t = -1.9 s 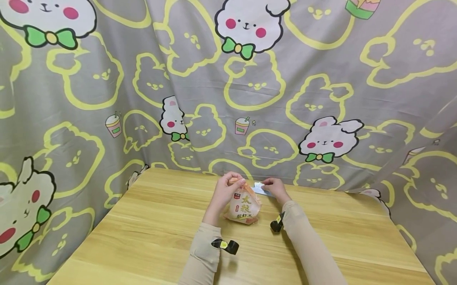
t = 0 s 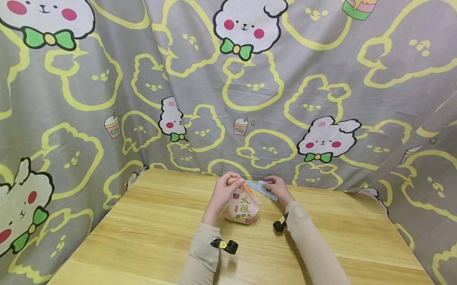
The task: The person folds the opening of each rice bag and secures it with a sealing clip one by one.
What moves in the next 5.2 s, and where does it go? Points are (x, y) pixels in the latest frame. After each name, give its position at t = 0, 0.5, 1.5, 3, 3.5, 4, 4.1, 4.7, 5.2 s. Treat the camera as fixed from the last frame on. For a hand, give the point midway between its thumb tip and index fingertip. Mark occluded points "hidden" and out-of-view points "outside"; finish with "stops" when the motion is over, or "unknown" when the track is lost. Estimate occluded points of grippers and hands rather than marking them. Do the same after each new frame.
light blue sealing clip: (262, 189) (264, 190) (268, 187) (274, 188) (275, 191) (274, 192) (274, 192) (273, 193) (271, 195)
right hand: (264, 183) (267, 183) (271, 180) (278, 181) (279, 185) (278, 187) (278, 187) (279, 190) (278, 192)

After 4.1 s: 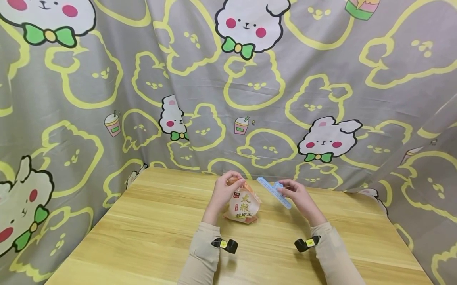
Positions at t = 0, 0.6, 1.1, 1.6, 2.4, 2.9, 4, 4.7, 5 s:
light blue sealing clip: (274, 192) (273, 192) (272, 195) (270, 195) (265, 196) (263, 197) stops
right hand: (279, 187) (279, 190) (278, 191) (278, 193) (273, 194) (271, 194) stops

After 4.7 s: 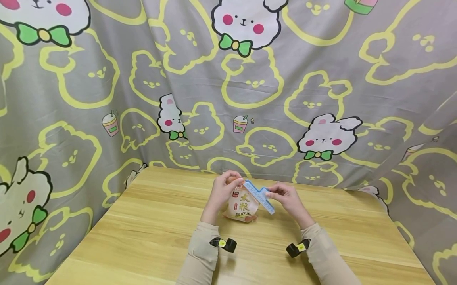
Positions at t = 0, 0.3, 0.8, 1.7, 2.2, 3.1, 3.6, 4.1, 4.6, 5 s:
left hand: (242, 180) (242, 180) (243, 180) (242, 178) (235, 175) (232, 176) stops

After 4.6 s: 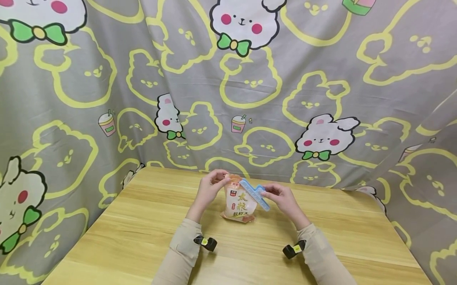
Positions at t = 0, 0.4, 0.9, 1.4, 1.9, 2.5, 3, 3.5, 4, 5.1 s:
light blue sealing clip: (255, 194) (254, 194) (252, 191) (251, 191) (251, 191) (249, 189) stops
right hand: (262, 191) (262, 192) (260, 189) (259, 189) (258, 189) (257, 188) (255, 186) stops

